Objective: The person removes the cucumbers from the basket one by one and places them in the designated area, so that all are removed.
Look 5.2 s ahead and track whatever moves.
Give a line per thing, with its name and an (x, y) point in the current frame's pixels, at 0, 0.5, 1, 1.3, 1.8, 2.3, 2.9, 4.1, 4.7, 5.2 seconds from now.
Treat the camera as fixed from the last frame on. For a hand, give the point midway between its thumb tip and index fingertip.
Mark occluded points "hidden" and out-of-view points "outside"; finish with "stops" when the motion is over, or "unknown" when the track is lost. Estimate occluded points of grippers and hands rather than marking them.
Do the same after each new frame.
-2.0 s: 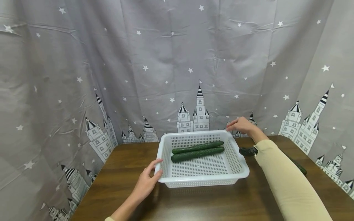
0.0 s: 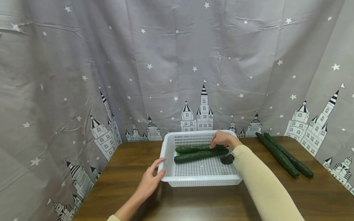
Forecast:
dark green cucumber: (200, 149) (201, 151) (200, 151) (200, 151) (199, 151) (200, 150) (200, 145) (215, 131) (226, 127) (238, 127)
right hand: (203, 145) (204, 151) (203, 151) (202, 152) (201, 152) (202, 149) (202, 144) (216, 130) (228, 127) (239, 129)

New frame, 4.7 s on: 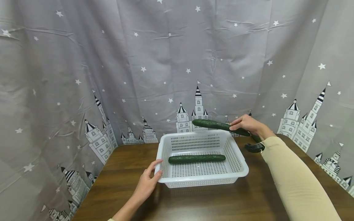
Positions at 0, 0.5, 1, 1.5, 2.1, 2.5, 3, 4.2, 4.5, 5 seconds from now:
dark green cucumber: (221, 126) (232, 126) (243, 129) (251, 136) (257, 142) (258, 145) (258, 148) (258, 147) hidden hidden
right hand: (222, 127) (233, 128) (243, 132) (251, 140) (255, 147) (256, 150) (259, 152) (248, 142) (235, 134) (217, 127)

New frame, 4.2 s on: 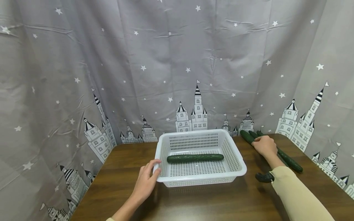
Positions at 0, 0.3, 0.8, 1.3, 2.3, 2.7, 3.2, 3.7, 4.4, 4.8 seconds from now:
right hand: (247, 141) (234, 133) (217, 127) (205, 131) (195, 147) (194, 151) (193, 155) stops

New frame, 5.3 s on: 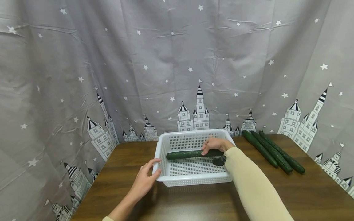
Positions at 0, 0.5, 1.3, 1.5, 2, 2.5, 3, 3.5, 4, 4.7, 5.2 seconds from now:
dark green cucumber: (195, 154) (195, 146) (203, 134) (206, 131) (216, 127) (225, 125) (237, 127) (245, 134) (248, 143) (251, 149) (250, 148)
right hand: (195, 153) (195, 145) (203, 134) (206, 131) (215, 127) (224, 127) (235, 129) (242, 138) (245, 147) (248, 153) (247, 153)

